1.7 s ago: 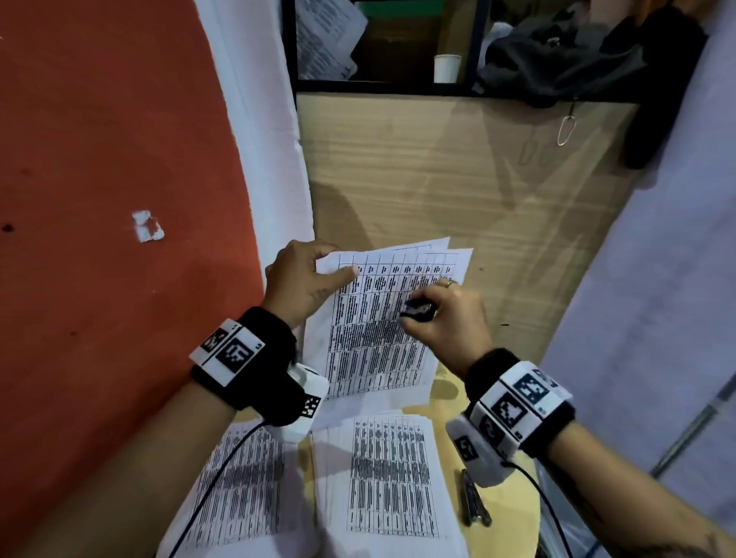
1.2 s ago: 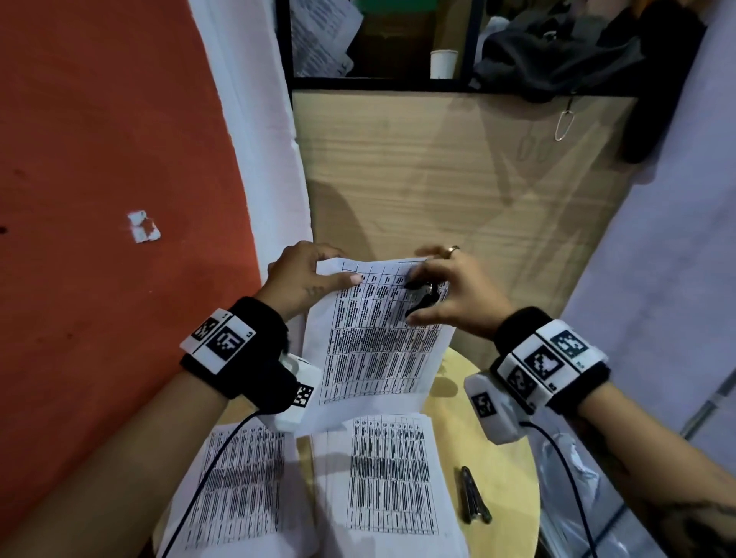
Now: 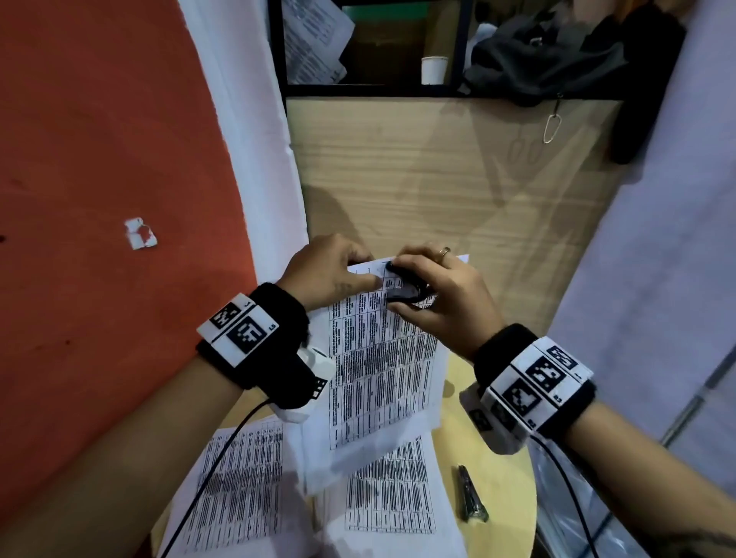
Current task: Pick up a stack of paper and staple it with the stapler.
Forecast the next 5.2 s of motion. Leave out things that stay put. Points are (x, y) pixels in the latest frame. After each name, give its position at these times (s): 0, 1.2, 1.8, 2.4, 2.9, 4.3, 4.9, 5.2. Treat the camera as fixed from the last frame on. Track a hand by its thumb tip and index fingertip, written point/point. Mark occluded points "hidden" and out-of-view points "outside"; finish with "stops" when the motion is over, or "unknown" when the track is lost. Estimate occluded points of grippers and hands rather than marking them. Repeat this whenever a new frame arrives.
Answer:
printed paper sheets: (377, 368) (372, 384) (385, 351) (379, 360) (372, 358) (345, 333) (236, 478) (237, 483)
small black stapler: (407, 286) (398, 293) (412, 281) (416, 277) (424, 318) (409, 309) (406, 438) (390, 481)
left hand: (382, 281)/(371, 286) (381, 294)/(372, 293) (385, 274)/(382, 273) (380, 271)/(366, 281) (363, 277)/(348, 283) (309, 314)/(293, 293) (200, 445)/(190, 439) (208, 455)/(185, 446)
right hand: (392, 303)/(393, 266) (385, 292)/(383, 279) (385, 289)/(396, 268) (386, 278)/(400, 261) (398, 326)/(406, 311) (416, 313)/(409, 297) (403, 420)/(392, 429) (381, 477)/(387, 484)

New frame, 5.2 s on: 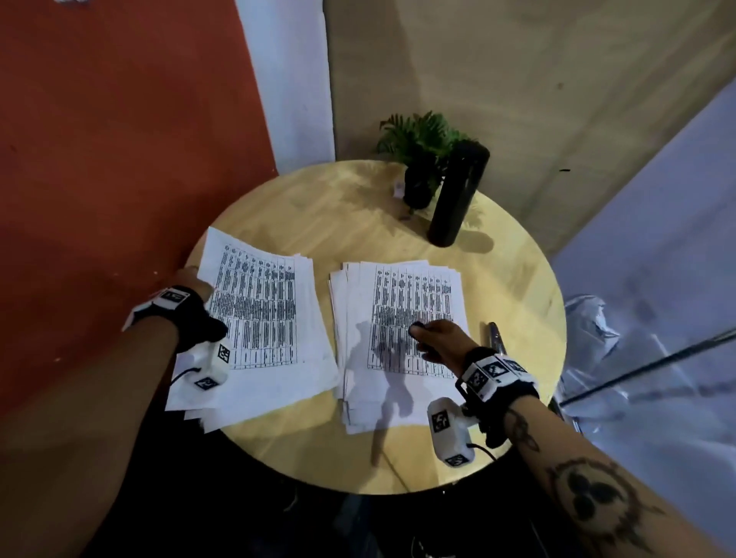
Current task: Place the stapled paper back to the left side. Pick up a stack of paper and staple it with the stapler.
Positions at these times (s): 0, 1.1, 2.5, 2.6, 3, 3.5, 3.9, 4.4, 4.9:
printed paper sheets: (255, 322) (225, 369) stops
printed paper sheets: (405, 334) (410, 328) (434, 250) (437, 239) (451, 230) (470, 144) (482, 142) (483, 156) (496, 122)
small black stapler: (419, 334) (407, 355) (523, 220) (532, 209) (556, 187) (614, 100) (617, 103) (622, 110) outside
left hand: (223, 292)/(198, 280) (363, 303)/(345, 308) (362, 248)/(356, 254) (362, 243)/(351, 258) (360, 159)/(368, 140) (344, 13)/outside (456, 27)/(412, 10) (430, 19)/(420, 3) outside
right hand: (409, 329)/(415, 336) (394, 363)/(409, 371) (540, 233)/(518, 199) (550, 227)/(520, 190) (577, 202)/(540, 157) (656, 113)/(595, 55) (654, 124)/(599, 57) (656, 105)/(607, 59) outside

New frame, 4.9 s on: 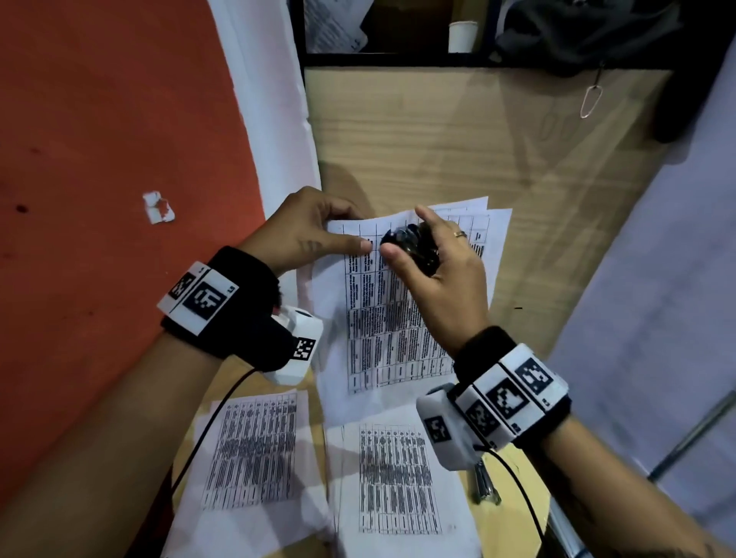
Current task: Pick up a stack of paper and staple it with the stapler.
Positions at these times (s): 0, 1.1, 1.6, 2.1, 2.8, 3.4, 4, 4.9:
printed paper sheets: (397, 316) (376, 333) (383, 334) (383, 351) (375, 341) (352, 342) (369, 341) (383, 344)
small black stapler: (412, 245) (387, 258) (387, 255) (387, 260) (415, 281) (413, 313) (406, 294) (416, 273)
left hand: (375, 250)/(373, 236) (384, 251)/(381, 238) (362, 260)/(375, 240) (365, 266)/(375, 246) (378, 260)/(366, 247) (355, 277)/(350, 262) (371, 284)/(362, 272) (388, 271)/(370, 276)
right hand: (384, 246)/(412, 208) (376, 266)/(370, 231) (376, 265)/(369, 233) (373, 265)/(372, 245) (392, 289)/(397, 269) (396, 331)/(401, 303) (388, 322)/(387, 289) (391, 297)/(402, 261)

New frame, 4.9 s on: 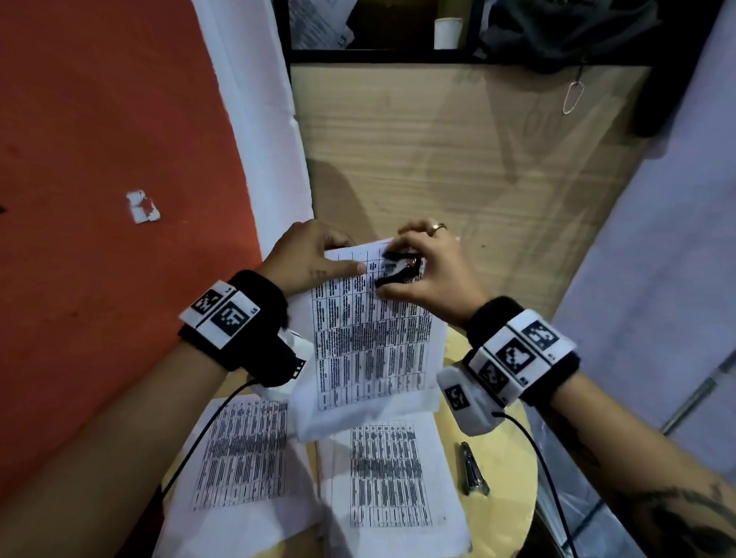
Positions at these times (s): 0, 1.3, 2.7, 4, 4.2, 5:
printed paper sheets: (368, 339) (378, 362) (368, 325) (370, 304) (349, 317) (242, 461)
small black stapler: (400, 268) (388, 270) (403, 254) (434, 281) (413, 291) (415, 472)
left hand: (372, 267)/(354, 272) (378, 272)/(364, 265) (374, 243)/(360, 252) (296, 269)/(283, 263) (313, 318)/(302, 318) (207, 447)/(192, 431)
right hand: (376, 292)/(386, 257) (380, 273)/(370, 250) (375, 256)/(385, 242) (436, 289)/(430, 267) (419, 295)/(409, 278) (405, 471)/(419, 481)

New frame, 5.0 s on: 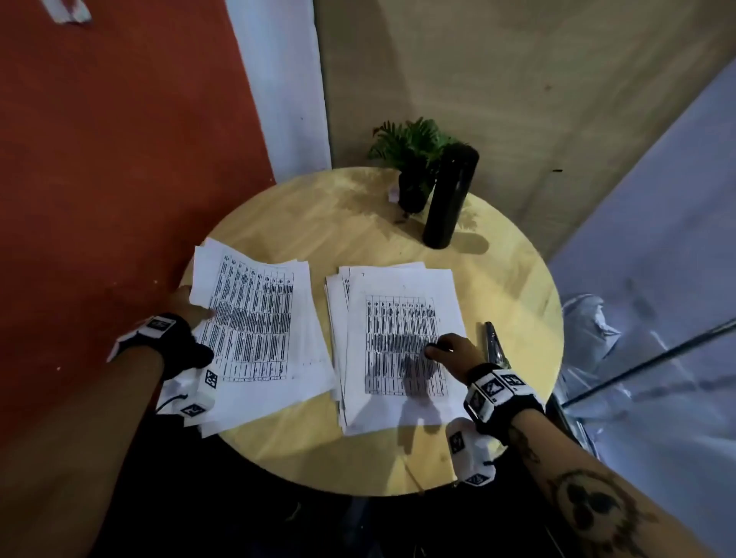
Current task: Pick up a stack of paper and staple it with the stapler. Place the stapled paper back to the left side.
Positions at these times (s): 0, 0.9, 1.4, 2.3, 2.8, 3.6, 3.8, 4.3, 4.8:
printed paper sheets: (403, 345) (410, 336) (411, 332) (418, 225) (487, 140) (463, 96) hidden hidden hidden
small black stapler: (434, 350) (440, 369) (436, 364) (467, 212) (539, 132) (599, 57) (542, 6) (463, 4) outside
left hand: (215, 317)/(197, 301) (372, 312)/(344, 300) (363, 304)/(354, 303) (340, 243)/(344, 224) (363, 141)/(295, 47) (391, 6)/(378, 26) outside/(373, 12) outside outside
right hand: (424, 349)/(437, 358) (429, 362)/(440, 359) (427, 358)/(434, 349) (479, 216)/(460, 201) (569, 159)/(523, 116) (560, 49)/(621, 23) (483, 6)/outside (416, 47)/outside (411, 21)/outside

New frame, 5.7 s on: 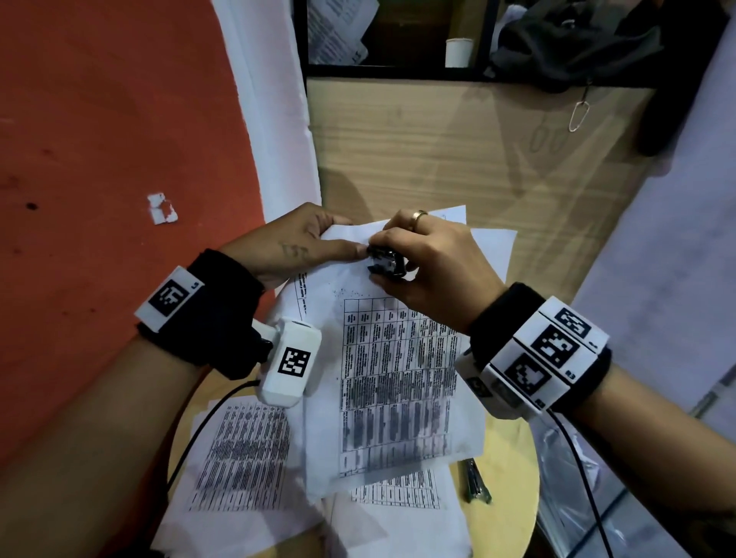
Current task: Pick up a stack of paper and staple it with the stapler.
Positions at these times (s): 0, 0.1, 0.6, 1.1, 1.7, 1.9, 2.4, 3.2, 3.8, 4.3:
printed paper sheets: (393, 357) (397, 356) (390, 343) (383, 336) (378, 324) (382, 331) (389, 329) (348, 334) (359, 350) (360, 363)
small black stapler: (389, 260) (390, 258) (396, 258) (415, 269) (409, 256) (398, 263) (408, 265) (414, 249) (450, 223) (411, 290)
left hand: (374, 257)/(376, 256) (369, 250)/(378, 252) (373, 257)/(382, 252) (377, 252)/(367, 262) (383, 251)/(372, 265) (380, 255)/(364, 275) (371, 253)/(372, 258) (357, 261)/(355, 263) (381, 277)/(362, 271) (364, 269)/(357, 271)
right hand: (374, 272)/(373, 249) (373, 268)/(374, 245) (369, 269)/(376, 239) (393, 243)/(402, 258) (380, 259)/(384, 272) (381, 255)/(389, 262) (385, 273)/(387, 291) (394, 250)/(391, 216) (416, 205)/(420, 227) (376, 305)/(390, 265)

